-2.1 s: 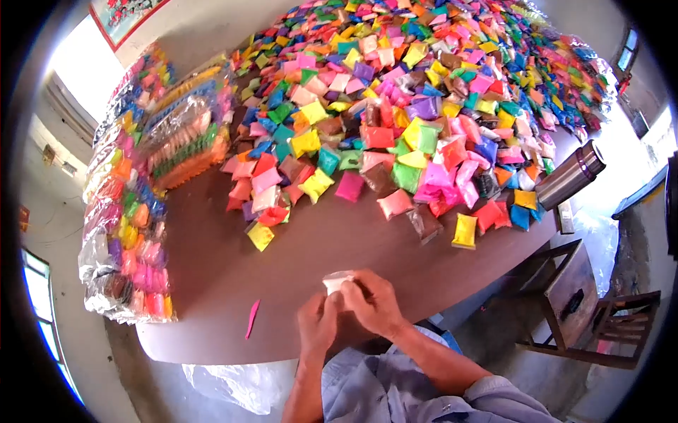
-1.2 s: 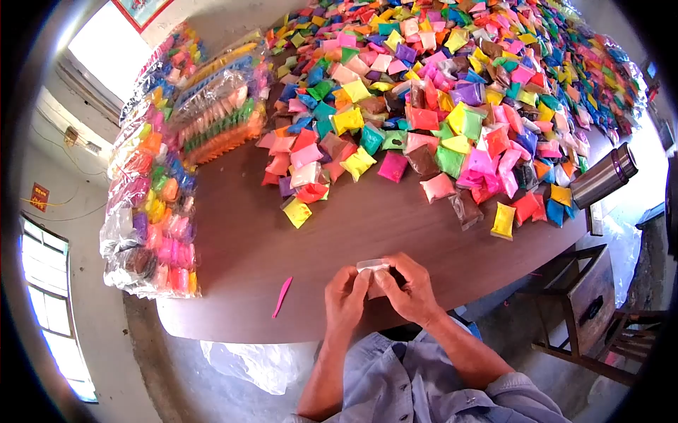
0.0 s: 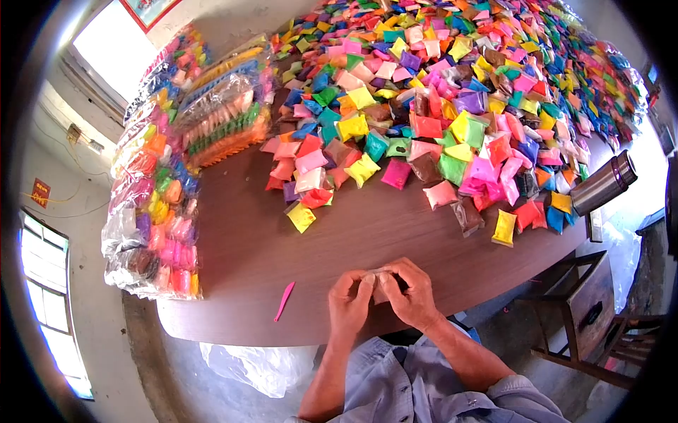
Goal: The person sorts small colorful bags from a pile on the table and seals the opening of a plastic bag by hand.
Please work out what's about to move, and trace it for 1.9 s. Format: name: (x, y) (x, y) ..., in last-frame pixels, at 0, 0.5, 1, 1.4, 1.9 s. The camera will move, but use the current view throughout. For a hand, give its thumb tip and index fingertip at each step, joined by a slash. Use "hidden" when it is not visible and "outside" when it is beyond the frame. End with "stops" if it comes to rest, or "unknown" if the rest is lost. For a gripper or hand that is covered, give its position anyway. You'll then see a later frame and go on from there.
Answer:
small clear bag of white clay: (377, 282) (372, 279) (375, 273) (384, 272) (388, 267)
left hand: (369, 276)/(372, 277) (365, 277)/(369, 279) (370, 277)/(369, 283) (383, 279)/(381, 279) (380, 280)/(378, 277)

